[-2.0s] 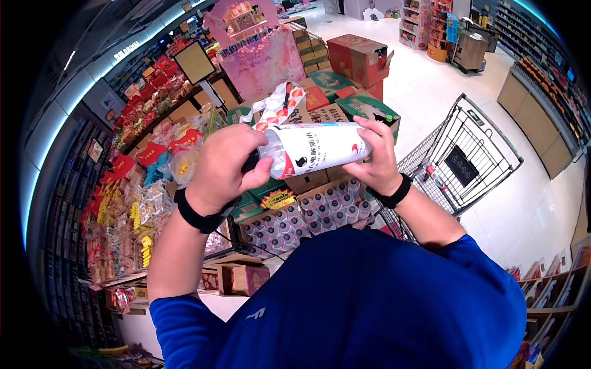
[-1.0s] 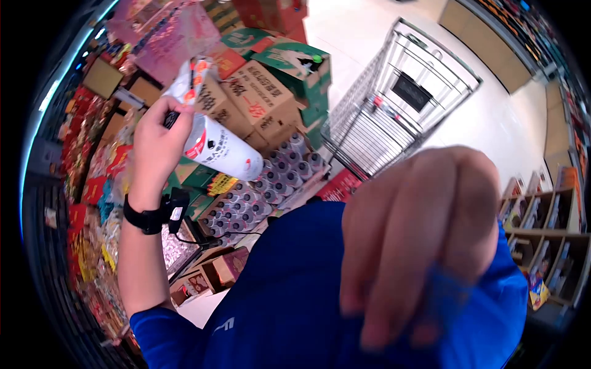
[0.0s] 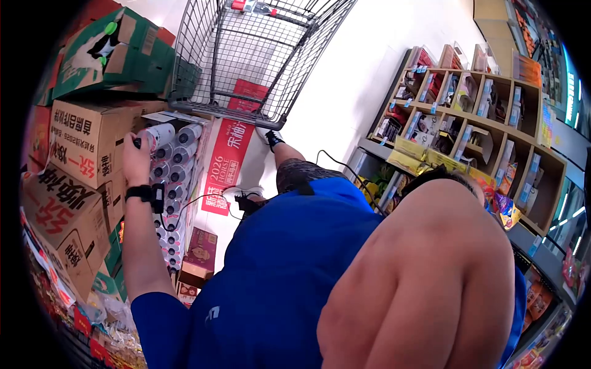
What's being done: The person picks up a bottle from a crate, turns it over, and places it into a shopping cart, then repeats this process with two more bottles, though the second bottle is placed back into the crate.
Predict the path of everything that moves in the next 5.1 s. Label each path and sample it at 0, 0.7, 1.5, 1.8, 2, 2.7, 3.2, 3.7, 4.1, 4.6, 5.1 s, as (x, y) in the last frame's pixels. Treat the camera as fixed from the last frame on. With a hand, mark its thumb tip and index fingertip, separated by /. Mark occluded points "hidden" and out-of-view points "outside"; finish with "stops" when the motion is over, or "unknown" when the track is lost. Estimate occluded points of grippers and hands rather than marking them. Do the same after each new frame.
white-labelled drink bottle with black cap: (157, 137) (171, 127) (168, 131) stops
white-labelled drink bottle with black cap: hidden hidden (164, 149) (145, 170) (120, 229) outside outside (142, 365) (132, 319) (143, 250) (141, 169)
left hand: (145, 130)/(137, 136) (169, 123)/(160, 124) (165, 149)/(156, 146) (137, 181)/(128, 183) (104, 252)/(97, 262) unknown
right hand: (442, 362)/outside (336, 166)/(312, 147) (271, 160)/(250, 147) (227, 184)/(209, 173) (163, 247)/(134, 226) outside outside (165, 355)/(137, 343) (142, 347)/(138, 312) (191, 157)/(184, 154) (271, 124)/(269, 122)

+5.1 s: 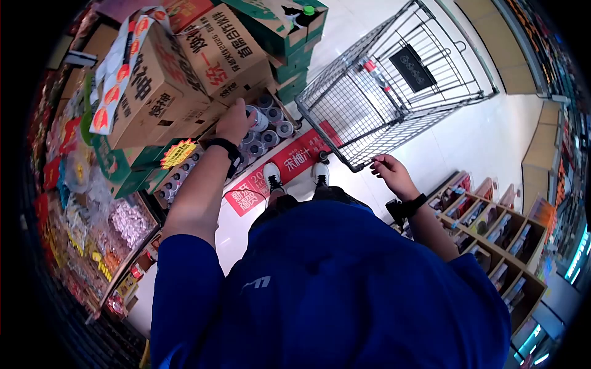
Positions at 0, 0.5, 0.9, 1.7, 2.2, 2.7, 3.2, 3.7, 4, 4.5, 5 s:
white-labelled drink bottle with black cap: hidden hidden (250, 131) (228, 133) (113, 186) (214, 190) (310, 235) (273, 179) (252, 137) (243, 131) (247, 131)
left hand: (255, 111)/(241, 107) (262, 123)/(255, 115) (264, 124)/(257, 116) (228, 136)/(220, 128) (79, 183)/(63, 188) (100, 87)/(121, 104) (319, 233)/(273, 226) (254, 143)/(234, 141) (246, 125)/(231, 125) (244, 132)/(236, 125) (253, 134)/(246, 127)
right hand: (375, 161)/(372, 159) (364, 193)/(364, 191) (363, 205)/(366, 203) (327, 176)/(332, 168) (169, 201)/(151, 124) (248, 151)/(205, 183) (306, 232)/(257, 156) (280, 189)/(254, 158) (300, 134)/(296, 129) (350, 162)/(346, 161) (342, 186)/(341, 185)

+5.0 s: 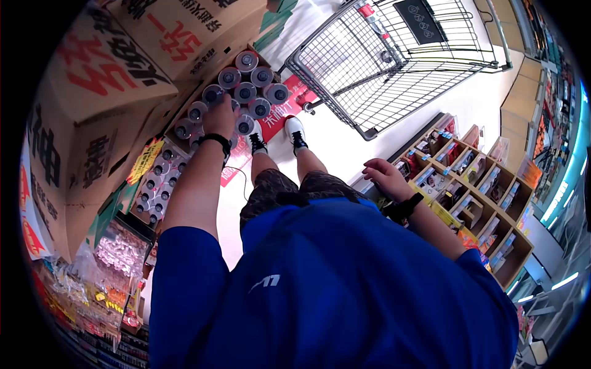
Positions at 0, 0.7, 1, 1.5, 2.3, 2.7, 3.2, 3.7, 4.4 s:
white-labelled drink bottle with black cap: hidden (213, 127) (202, 163) outside outside outside outside outside outside
left hand: (238, 108)/(226, 101) (219, 124)/(209, 120) (195, 170)/(176, 167) unknown
right hand: (368, 167)/(363, 163) (369, 165)/(367, 160) (350, 167)/(344, 153) (360, 348)/(305, 335) outside outside outside outside outside

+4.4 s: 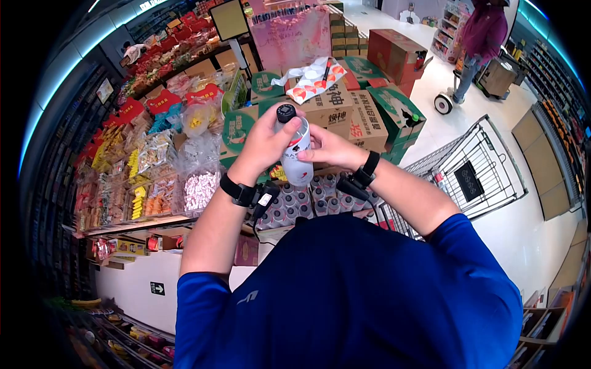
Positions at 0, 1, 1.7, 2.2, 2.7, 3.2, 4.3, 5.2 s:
white-labelled drink bottle with black cap: (295, 148) (330, 169) (336, 177) (333, 188) stops
white-labelled drink bottle with black cap: hidden hidden hidden hidden hidden (318, 188) (316, 124) (306, 128)
left hand: (299, 118)/(300, 113) (331, 152)/(321, 150) (341, 170)/(335, 166) (338, 187)/(335, 180) (333, 189)/(330, 182) (319, 187)/(319, 186) (293, 78)/(291, 66) (298, 90)/(300, 95)
right hand: (299, 152)/(288, 130) (336, 165)/(335, 160) (422, 214)/(415, 217) (422, 233)/(418, 236) (425, 240)/(421, 244) (422, 241)/(420, 243) (324, 141)/(298, 133) (301, 160)/(322, 134)

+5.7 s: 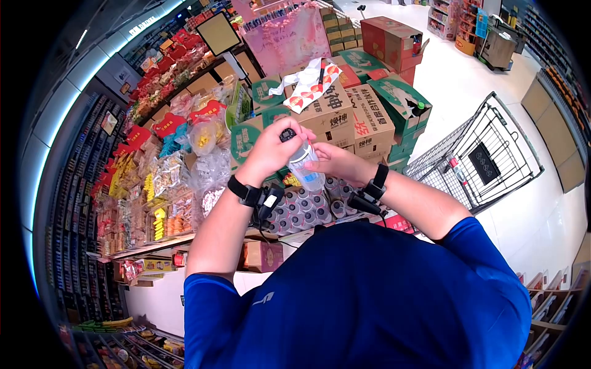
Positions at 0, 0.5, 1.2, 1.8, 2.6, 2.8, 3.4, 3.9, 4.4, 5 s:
white-labelled drink bottle with black cap: (305, 163) (315, 160) (345, 172) (335, 185) (334, 195) stops
left hand: (303, 132)/(299, 136) (304, 116)/(304, 122) (347, 155)/(337, 150) (337, 175)/(330, 169) (338, 194)/(333, 189) (337, 190)/(332, 187) (302, 125)/(313, 127) (263, 56)/(272, 58) (323, 20)/(351, 40) (402, 83)/(411, 84)
right hand: (306, 163)/(299, 151) (314, 175)/(307, 146) (379, 169)/(374, 166) (457, 234)/(452, 235) (448, 264)/(444, 266) (448, 256)/(445, 258) (417, 141)/(410, 143) (355, 181)/(346, 151) (360, 162)/(357, 131) (423, 41)/(409, 35)

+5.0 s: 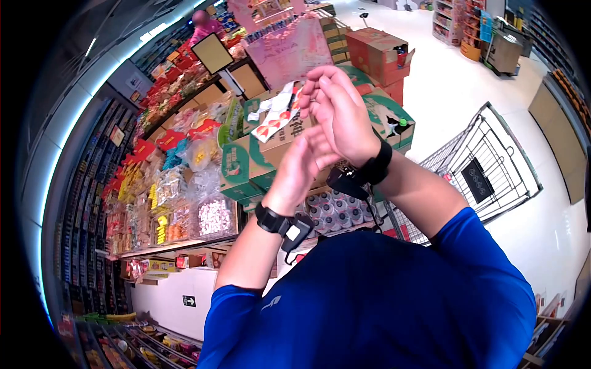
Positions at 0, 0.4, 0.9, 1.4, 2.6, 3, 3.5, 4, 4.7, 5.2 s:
white-labelled drink bottle with black cap: (361, 186) (361, 186) (361, 186) (361, 186) (360, 185) (347, 164) (293, 186) (293, 165) (272, 166) (288, 153)
left hand: (300, 132)/(328, 124) (370, 177)/(376, 167) (358, 185)/(369, 174) (283, 193)/(294, 196) (299, 216)/(304, 218) (294, 192)/(299, 187) (287, 195)/(304, 171) (280, 177)/(291, 146) (251, 149)/(264, 143) (277, 130)/(284, 127)
right hand: (324, 78)/(311, 74) (326, 91)/(323, 83) (311, 109)/(310, 100) (339, 159)/(339, 158) (356, 182)/(361, 183) (348, 162)/(352, 155) (293, 171)/(290, 155) (291, 194)/(297, 162) (280, 196)/(289, 167) (294, 182)/(309, 162)

